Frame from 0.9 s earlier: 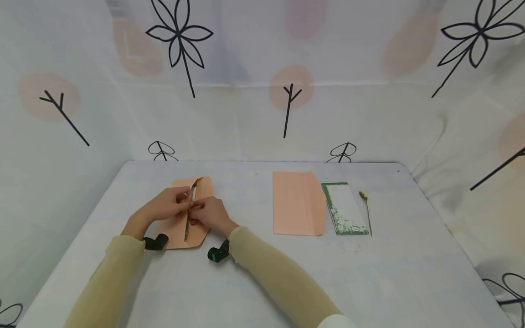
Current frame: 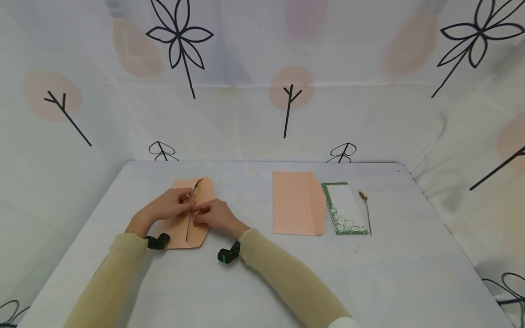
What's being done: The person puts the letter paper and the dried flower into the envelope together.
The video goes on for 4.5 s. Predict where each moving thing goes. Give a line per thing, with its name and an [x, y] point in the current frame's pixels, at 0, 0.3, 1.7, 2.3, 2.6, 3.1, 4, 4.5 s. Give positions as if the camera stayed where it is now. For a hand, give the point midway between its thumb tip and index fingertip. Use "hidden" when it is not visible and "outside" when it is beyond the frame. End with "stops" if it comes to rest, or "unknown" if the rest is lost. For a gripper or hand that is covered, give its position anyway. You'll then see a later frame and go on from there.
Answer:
right hand: [199, 217] [200, 217] [214, 213] [226, 210] [240, 209] [268, 205] [320, 202] [322, 215]

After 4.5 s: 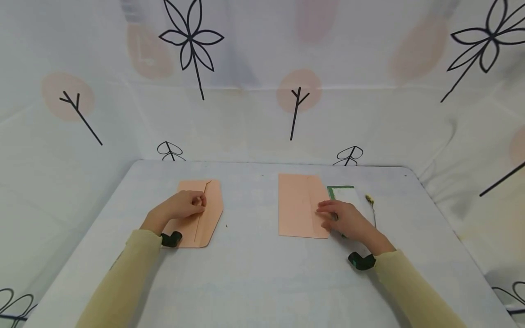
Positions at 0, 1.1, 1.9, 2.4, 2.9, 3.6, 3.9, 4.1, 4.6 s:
left hand: [209, 209] [247, 210] [286, 208] [300, 209] [306, 207] [308, 205] stops

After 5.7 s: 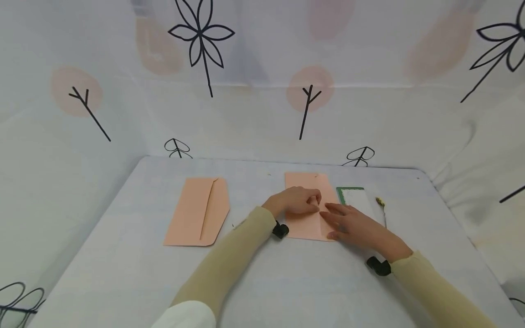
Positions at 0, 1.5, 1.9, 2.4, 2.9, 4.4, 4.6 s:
green-bordered letter paper: [356, 201] [356, 201] [356, 201] [359, 216] stops
right hand: [333, 226] [376, 208] [382, 214] [380, 225] stops

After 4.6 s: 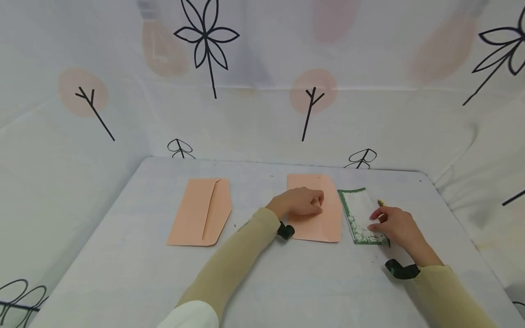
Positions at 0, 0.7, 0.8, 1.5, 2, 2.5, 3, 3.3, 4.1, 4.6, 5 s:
green-bordered letter paper: [362, 216] [364, 217] [365, 217] [367, 207] [359, 200] [350, 202] [348, 200] [351, 198] [337, 206] [333, 210] [332, 210]
right hand: [381, 226] [382, 221] [382, 221] [385, 211] [378, 206] [368, 207] [366, 207] [370, 204] [353, 210] [347, 215] [345, 216]

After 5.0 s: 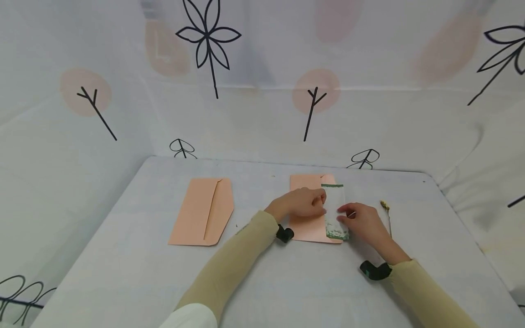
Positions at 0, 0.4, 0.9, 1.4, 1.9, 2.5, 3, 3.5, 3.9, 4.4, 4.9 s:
green-bordered letter paper: [334, 211] [333, 211] [331, 211] [331, 210] [331, 210] [330, 210] [330, 210] [328, 211] [327, 215] [327, 223] hidden
right hand: [347, 217] [344, 216] [339, 215] [343, 213] [346, 211] [342, 210] [343, 208] [339, 209] [337, 210] [335, 215] [336, 215]

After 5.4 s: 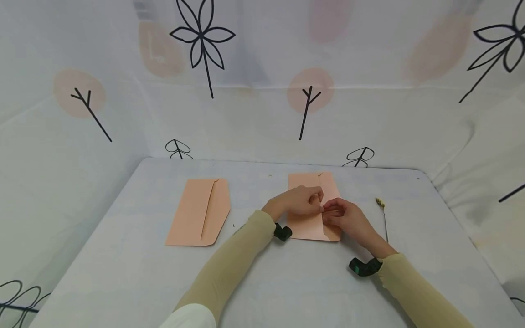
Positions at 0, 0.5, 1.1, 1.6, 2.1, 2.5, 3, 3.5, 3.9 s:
dried flower stem: [384, 218] [384, 218] [384, 218] [384, 218] [382, 216] [373, 216] [378, 215] stops
right hand: [332, 214] [333, 216] [359, 216] [392, 219] stops

